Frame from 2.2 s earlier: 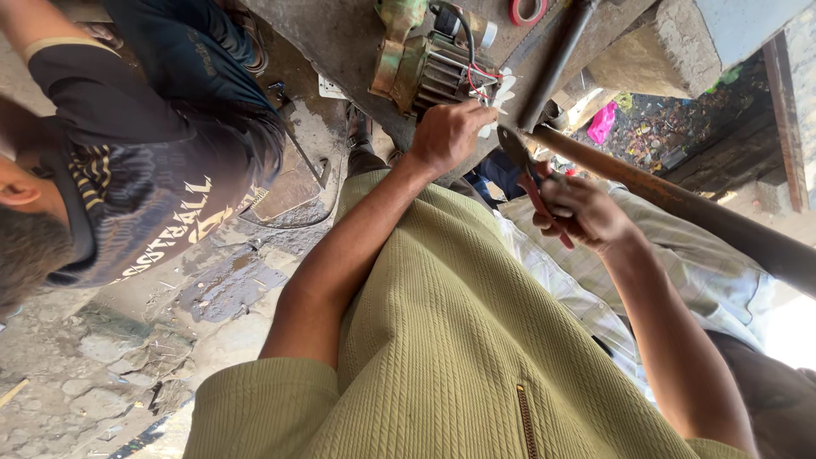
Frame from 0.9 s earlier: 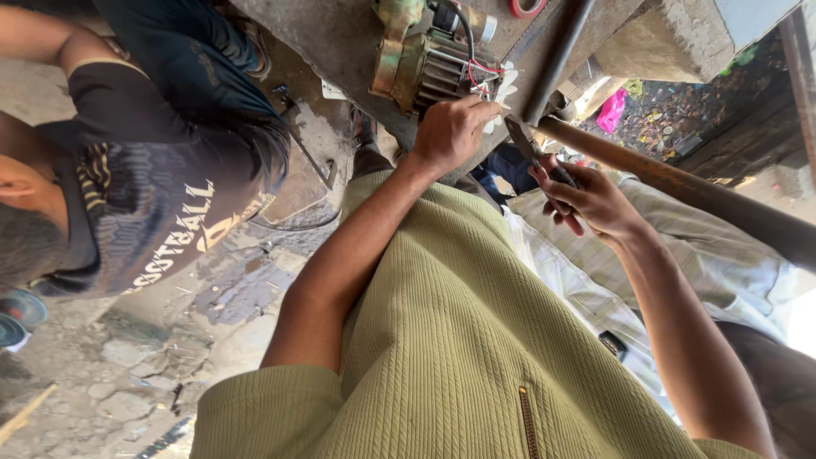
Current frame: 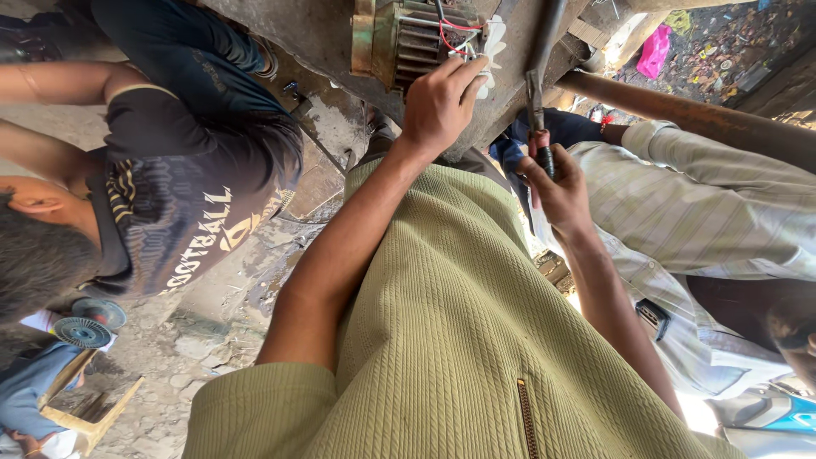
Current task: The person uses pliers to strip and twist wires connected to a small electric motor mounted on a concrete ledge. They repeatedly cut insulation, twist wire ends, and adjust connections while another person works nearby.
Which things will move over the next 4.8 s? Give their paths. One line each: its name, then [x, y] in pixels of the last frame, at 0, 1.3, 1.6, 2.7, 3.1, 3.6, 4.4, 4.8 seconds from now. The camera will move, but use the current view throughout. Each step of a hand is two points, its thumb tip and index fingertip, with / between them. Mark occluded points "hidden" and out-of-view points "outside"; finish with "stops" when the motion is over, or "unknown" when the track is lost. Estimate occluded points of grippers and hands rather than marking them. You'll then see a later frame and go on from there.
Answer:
red-handled pliers: [538, 128] [518, 107] [522, 99] [516, 5] stops
red and white motor lead wires: [454, 42] [477, 35] [475, 37] [473, 47] [473, 44] [472, 45] [469, 41] [458, 47]
left hand: [485, 78]/[484, 60] [506, 69]/[497, 67] [502, 70]/[498, 69] [496, 80]/[497, 67] [504, 74]/[497, 65] [498, 75]/[497, 66] [495, 69]/[495, 66] [486, 72]/[483, 71]
right hand: [524, 161]/[531, 164] [513, 136]/[520, 137] [521, 126]/[532, 124] [542, 56]/[537, 44] [518, 61]/[520, 56] [524, 72]/[524, 63] [523, 62]/[509, 56] [502, 66]/[493, 59]

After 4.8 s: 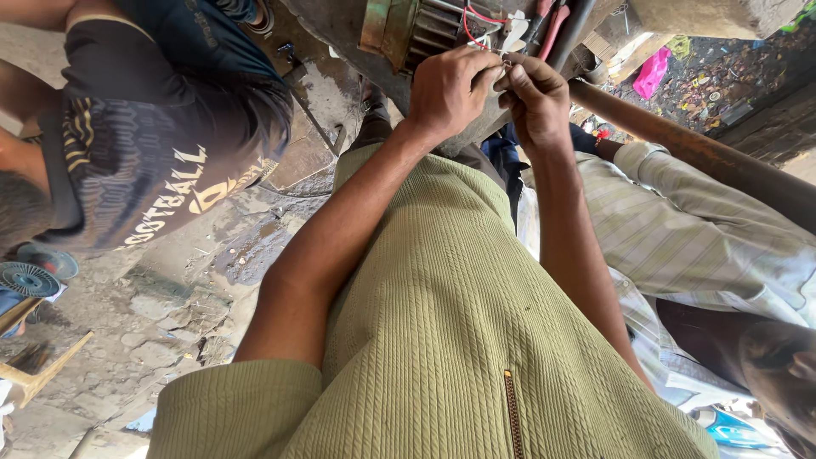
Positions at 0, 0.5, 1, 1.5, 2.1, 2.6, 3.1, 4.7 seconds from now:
left hand: [500, 68]/[497, 66] [491, 70]/[492, 62] [496, 65]/[495, 58] [497, 62]/[495, 56] [494, 67]/[491, 60] [503, 67]/[500, 55] [498, 70]/[496, 50] outside
right hand: [516, 64]/[508, 55] [504, 63]/[500, 58] [504, 57]/[505, 52] [511, 50]/[507, 49] [508, 57]/[506, 54] [524, 52]/[518, 49] [512, 61]/[513, 56] [529, 202]/[530, 193]

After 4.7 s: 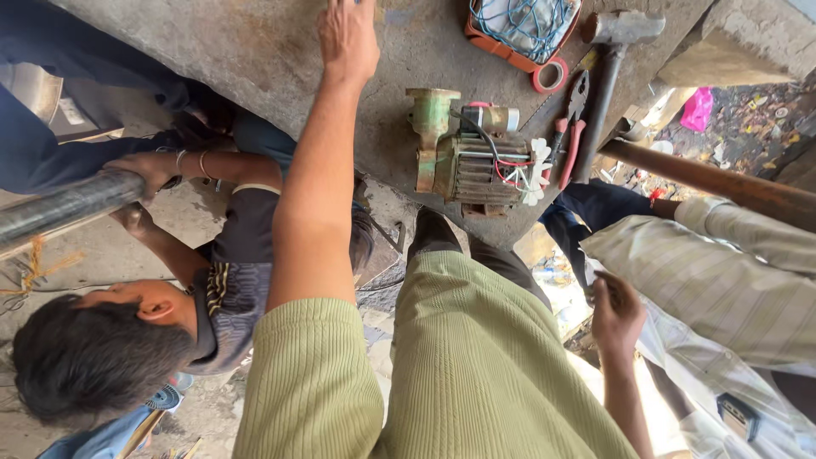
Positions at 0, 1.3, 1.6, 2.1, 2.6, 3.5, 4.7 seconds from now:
blue twisted wire: hidden [496, 277] [503, 297] [495, 299] [506, 246] [520, 206] [527, 225]
left hand: [358, 17]/outside [490, 342]/[498, 327] [497, 344]/[502, 338] [453, 294]/[487, 275] [517, 232]/[512, 217] [518, 198]/[527, 192] [539, 235]/[524, 236]
right hand: [599, 283]/[598, 274] [514, 244]/[510, 229] [525, 268]/[512, 254] [533, 247]/[521, 238] [513, 229]/[508, 229] [530, 212]/[530, 209] [539, 217]/[539, 221]

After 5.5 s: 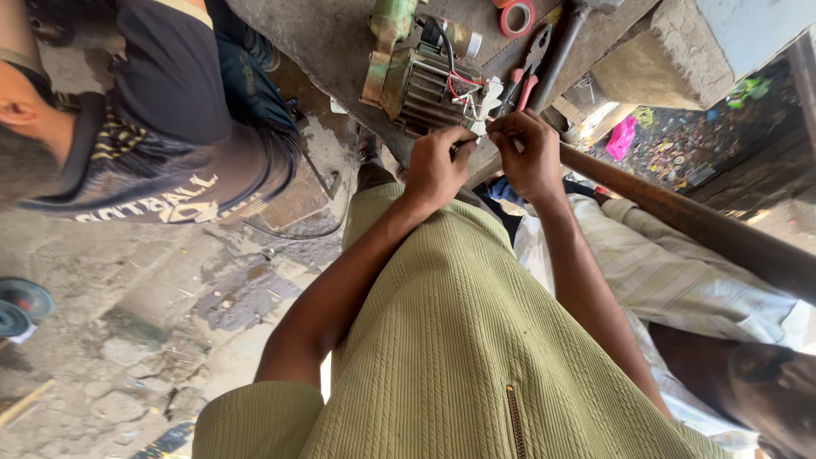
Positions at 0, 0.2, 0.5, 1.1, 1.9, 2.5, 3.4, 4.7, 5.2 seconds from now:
left hand: [475, 144]/[473, 135] [480, 134]/[476, 118] [481, 134]/[472, 101] [484, 132]/[477, 100] [493, 124]/[487, 108] [487, 122]/[479, 107] [480, 120]/[476, 106] [492, 122]/[480, 115] [476, 122]/[478, 119]
right hand: [497, 132]/[494, 127] [497, 119]/[495, 115] [496, 118]/[489, 113] [497, 116]/[490, 111] [500, 108]/[496, 108] [492, 111]/[490, 106] [501, 117]/[495, 111] [494, 122]/[492, 116] [494, 120]/[496, 123]

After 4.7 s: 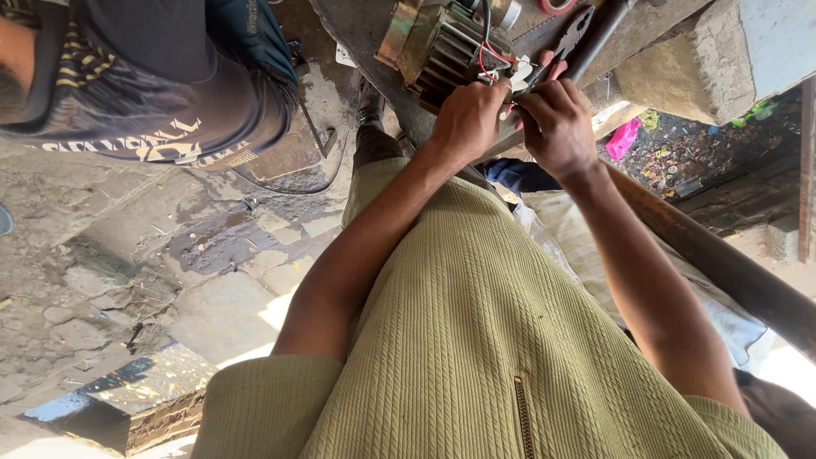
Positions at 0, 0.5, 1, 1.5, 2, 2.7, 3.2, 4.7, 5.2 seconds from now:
left hand: [514, 106]/[503, 96] [497, 103]/[500, 100] [504, 108]/[512, 91] [522, 119]/[518, 85] [515, 110]/[516, 80] [517, 101]/[514, 88] [517, 98]/[513, 94] [521, 110]/[504, 104] [507, 106]/[502, 99]

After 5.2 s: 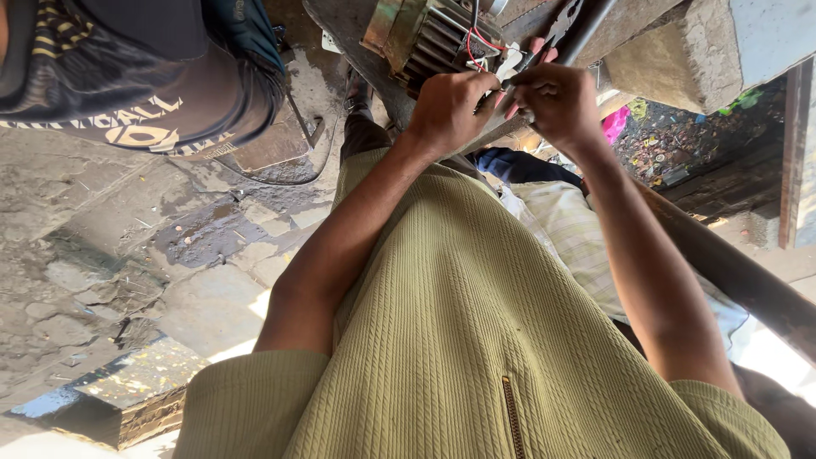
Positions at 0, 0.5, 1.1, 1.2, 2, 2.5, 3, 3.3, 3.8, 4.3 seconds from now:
blue twisted wire: hidden hidden hidden hidden [476, 135] [467, 129] [462, 128] [461, 123] [470, 127] [466, 140]
red and white motor lead wires: [477, 57] [475, 55] [477, 57] [479, 57] [503, 62] [506, 61] [497, 59] [498, 59] [500, 60] [502, 64]
left hand: [501, 95]/[495, 88] [500, 88]/[498, 81] [478, 107]/[474, 75] [479, 104]/[474, 77] [472, 91]/[465, 96] [473, 77]/[471, 84] [481, 90]/[478, 84] [482, 85]/[482, 86] [494, 94]/[489, 86] [498, 86]/[489, 91]
right hand: [520, 83]/[515, 81] [507, 87]/[510, 87] [490, 90]/[486, 82] [487, 86]/[483, 81] [500, 95]/[495, 72] [504, 83]/[510, 74] [499, 87]/[500, 71] [502, 95]/[503, 76] [509, 93]/[509, 79] [506, 97]/[507, 82]

